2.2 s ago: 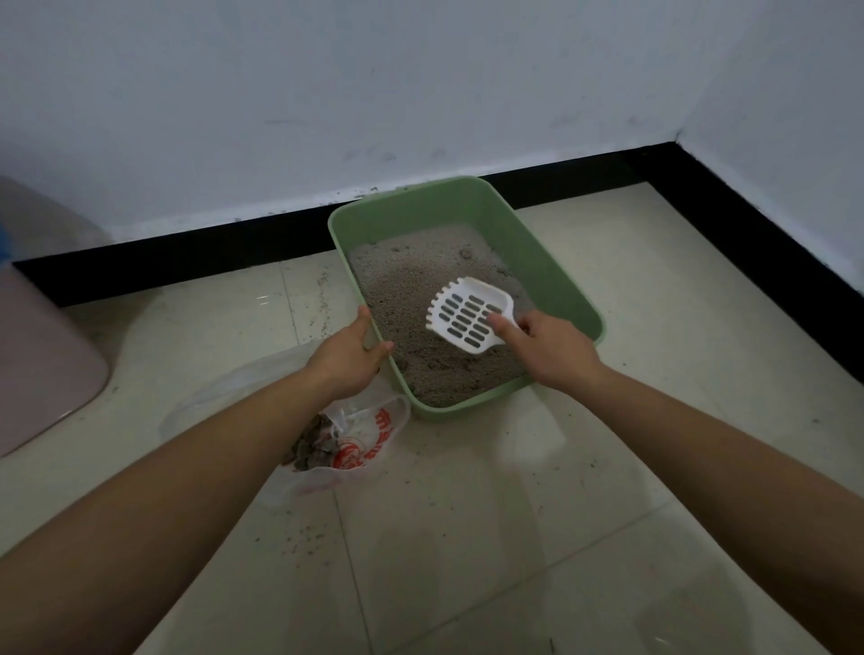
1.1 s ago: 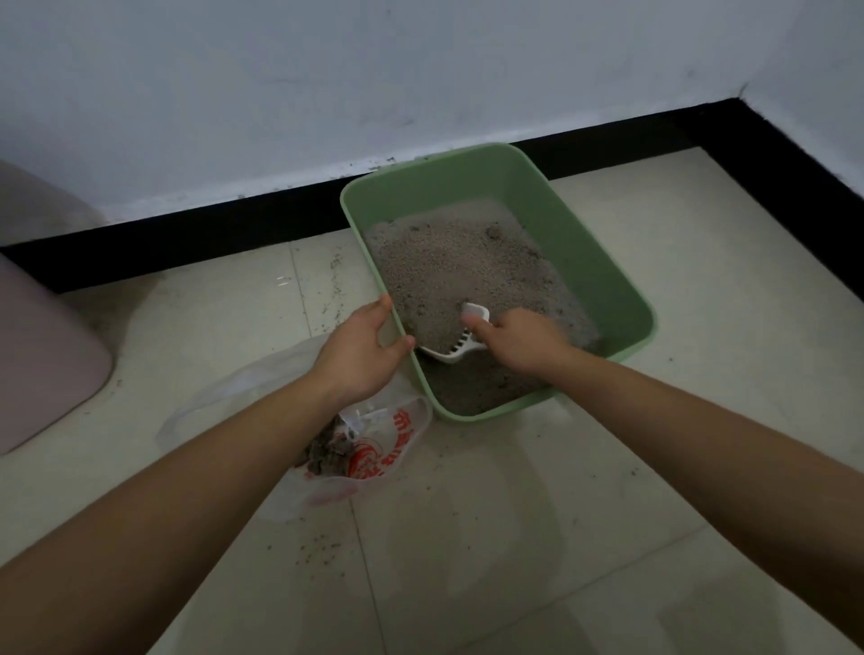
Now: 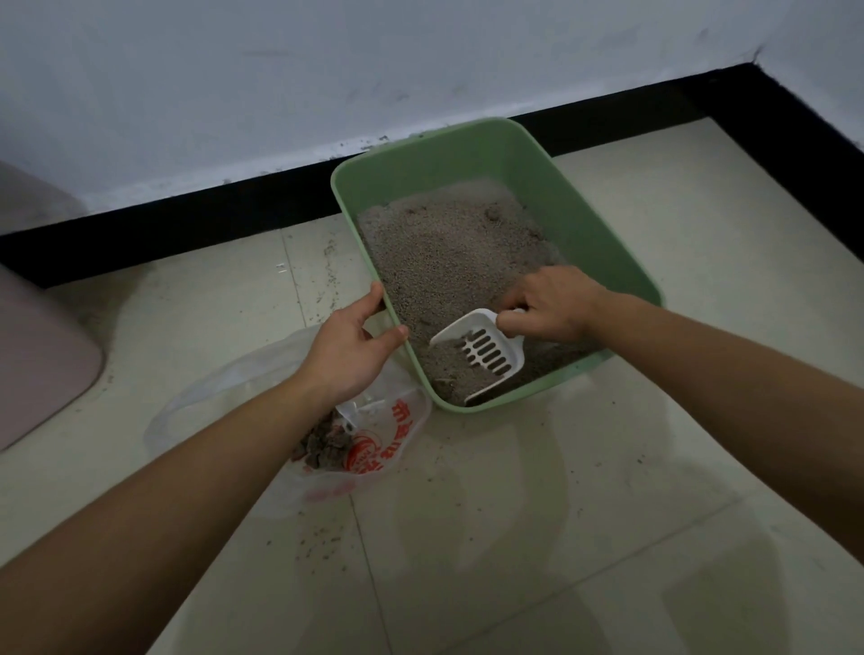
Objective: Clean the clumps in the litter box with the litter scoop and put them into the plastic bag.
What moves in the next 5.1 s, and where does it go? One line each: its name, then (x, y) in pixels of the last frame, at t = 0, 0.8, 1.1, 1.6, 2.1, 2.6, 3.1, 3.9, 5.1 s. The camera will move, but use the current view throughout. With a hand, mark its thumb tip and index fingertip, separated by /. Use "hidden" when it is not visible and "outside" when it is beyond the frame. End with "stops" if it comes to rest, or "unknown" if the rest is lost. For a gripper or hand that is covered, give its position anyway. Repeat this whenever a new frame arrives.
white slotted litter scoop: (482, 354) (484, 267) (488, 281) (420, 303) (323, 357) (544, 274) (529, 255) (501, 202) (499, 234)
left hand: (405, 325)/(383, 278) (402, 320)/(375, 274) (353, 338)/(341, 315) (248, 347)/(247, 345) (251, 338)/(251, 344) (343, 274)/(307, 262) (401, 256)/(343, 219) (390, 276)/(341, 217) (387, 267)/(337, 216)
right hand: (500, 316)/(517, 322) (528, 257)/(532, 287) (532, 270)/(541, 305) (462, 296)/(473, 338) (346, 403)/(386, 349) (593, 297)/(600, 305) (558, 265)/(559, 261) (523, 230)/(520, 214) (537, 275)/(525, 249)

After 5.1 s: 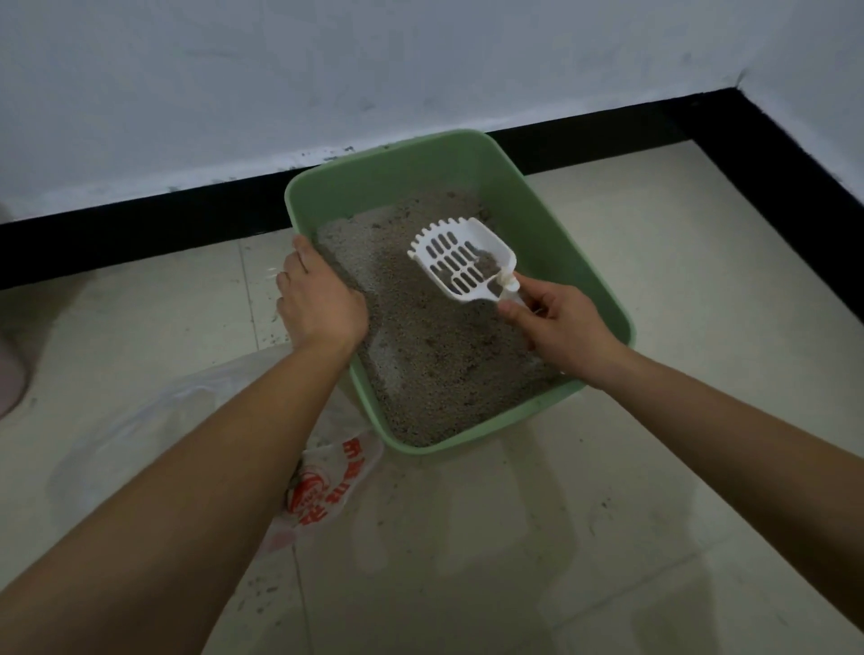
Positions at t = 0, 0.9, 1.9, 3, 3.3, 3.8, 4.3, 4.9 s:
white slotted litter scoop: (464, 261) (438, 278) (205, 413) (488, 189) (453, 214) (539, 262) (552, 331) (419, 316)
green litter box: (451, 288) (449, 288) (376, 307) (465, 284) (466, 280) (464, 278) stops
translucent plastic bag with red print: (263, 466) (263, 466) (228, 463) (238, 429) stops
left hand: (345, 289)/(290, 233) (309, 254)/(307, 268) (170, 352)/(163, 353) (350, 307)/(315, 282) (349, 315)/(301, 265) (335, 303)/(307, 272) (329, 281)/(305, 263) (325, 284)/(299, 263)
right hand: (503, 306)/(491, 278) (487, 323)/(475, 285) (320, 444)/(239, 382) (520, 227)/(513, 204) (496, 245)/(480, 218) (575, 264)/(559, 244) (581, 320)/(588, 320) (418, 333)/(451, 355)

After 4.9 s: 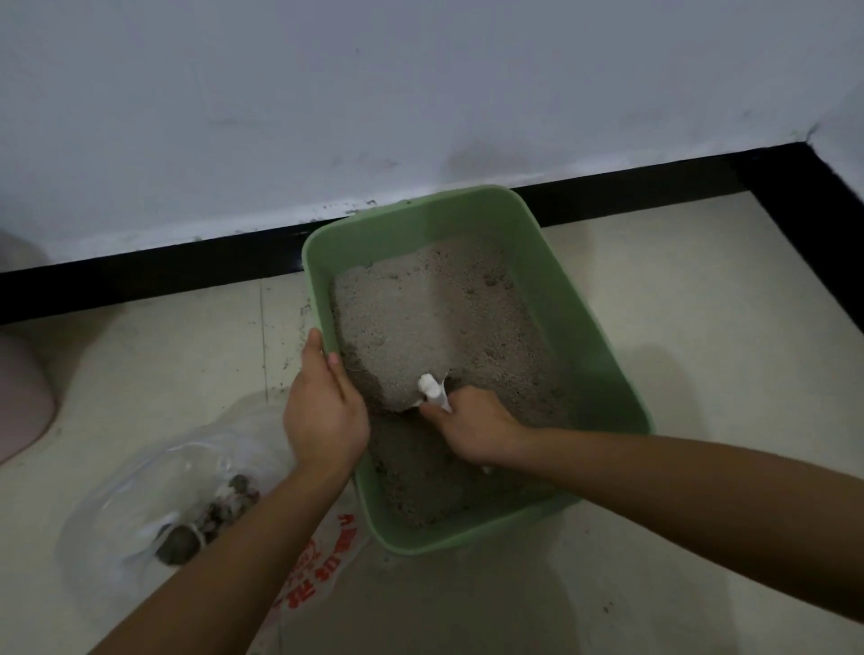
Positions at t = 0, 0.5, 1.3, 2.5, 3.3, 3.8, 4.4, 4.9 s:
white slotted litter scoop: (424, 386) (442, 356) (464, 327) (467, 339) (235, 499) (350, 365) (469, 462) (423, 447)
green litter box: (466, 367) (461, 368) (464, 372) (466, 375) (445, 389) (445, 389) (466, 385) (470, 376)
translucent plastic bag with red print: (213, 516) (213, 516) (213, 516) (213, 516) (219, 544) (216, 531) stops
left hand: (329, 354)/(307, 327) (328, 355)/(309, 329) (326, 354)/(308, 329) (326, 352)/(313, 330) (194, 417)/(191, 417) (250, 443)/(232, 375) (335, 371)/(337, 390) (332, 373)/(340, 395)
right hand: (421, 402)/(453, 432) (459, 373)/(487, 394) (502, 377)/(540, 397) (510, 385)/(552, 404) (321, 524)/(325, 504) (415, 404)/(442, 422) (502, 460)/(539, 478) (456, 465)/(438, 467)

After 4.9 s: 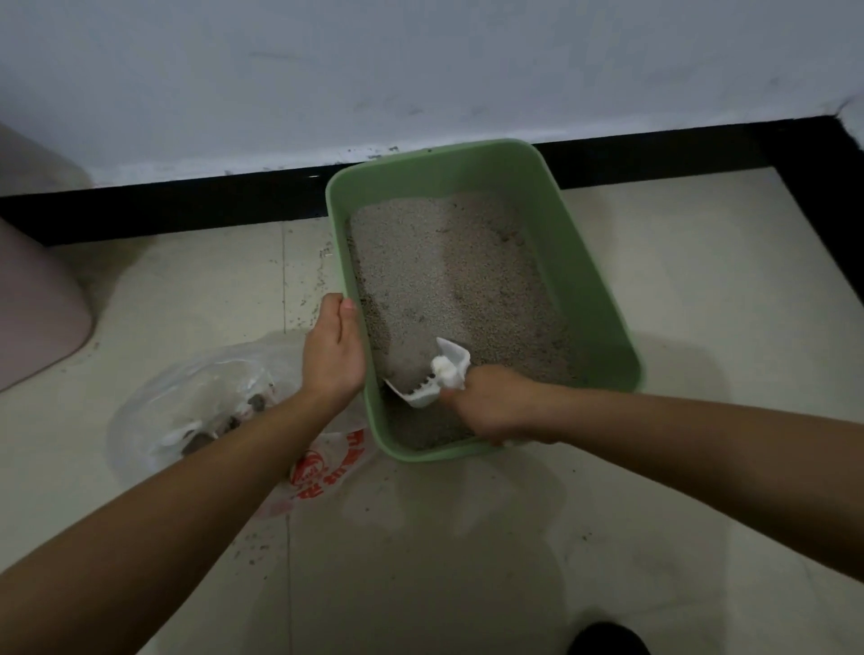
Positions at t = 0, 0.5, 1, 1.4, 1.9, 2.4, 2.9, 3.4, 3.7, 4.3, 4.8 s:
white slotted litter scoop: (428, 375) (405, 310) (423, 287) (453, 277) (458, 288) (463, 287) (457, 301) (432, 284) (279, 357) (325, 313) (549, 347)
left hand: (348, 300)/(354, 323) (346, 299)/(352, 316) (346, 300)/(353, 318) (345, 299)/(353, 320) (345, 300)/(353, 322) (345, 299)/(352, 322) (347, 298)/(352, 321) (301, 335)/(294, 284) (205, 334)/(197, 324) (236, 336)/(236, 310) (377, 295)/(330, 262)
right hand: (457, 392)/(440, 395) (406, 325)/(420, 360) (452, 334)/(468, 357) (484, 328)/(499, 344) (495, 335)/(515, 349) (499, 337)/(523, 348) (497, 348)/(524, 359) (466, 337)/(497, 366) (339, 404)/(359, 409) (378, 363)/(402, 379) (576, 354)/(626, 386)

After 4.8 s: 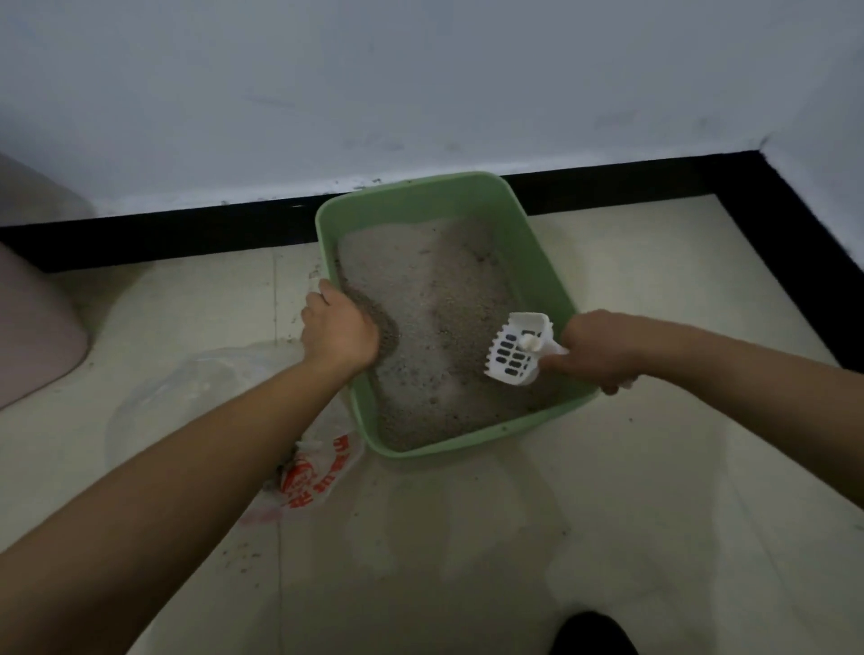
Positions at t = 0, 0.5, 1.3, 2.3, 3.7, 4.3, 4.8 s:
white slotted litter scoop: (520, 348) (498, 368) (420, 374) (493, 279) (461, 268) (445, 281) (448, 283)
left hand: (364, 308)/(320, 280) (339, 305)/(325, 281) (331, 301)/(321, 280) (330, 280)/(317, 265) stops
right hand: (544, 354)/(588, 380) (521, 373)/(567, 371) (446, 385)/(478, 394) (508, 293)/(504, 295) (492, 301)/(522, 328) (478, 316)/(509, 338) (483, 320)/(515, 341)

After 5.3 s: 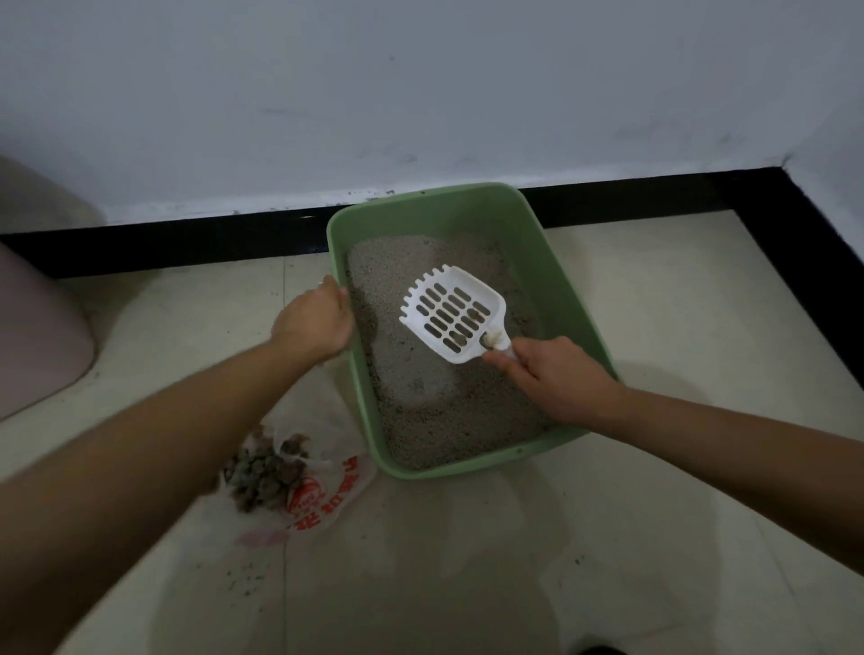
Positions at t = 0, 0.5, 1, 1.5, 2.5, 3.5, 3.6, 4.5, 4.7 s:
white slotted litter scoop: (454, 315) (417, 385) (313, 368) (246, 419) (474, 404) (427, 392) (429, 403) (451, 332) (450, 336)
translucent plastic bag with red print: (270, 466) (270, 466) (249, 464) (247, 462) (247, 448) stops
left hand: (345, 288)/(333, 295) (226, 424)/(225, 340) (225, 361)/(210, 360) (217, 356)/(214, 358) (358, 355)/(346, 344) (357, 354)/(345, 337) (356, 355)/(342, 338) (354, 352)/(361, 329) (354, 353)/(364, 331)
right hand: (488, 353)/(527, 376) (456, 415)/(491, 444) (355, 415)/(396, 441) (307, 451)/(322, 439) (509, 390)/(548, 403) (465, 372)/(489, 367) (470, 378)/(493, 374) (520, 340)/(532, 359) (523, 341)/(532, 358)

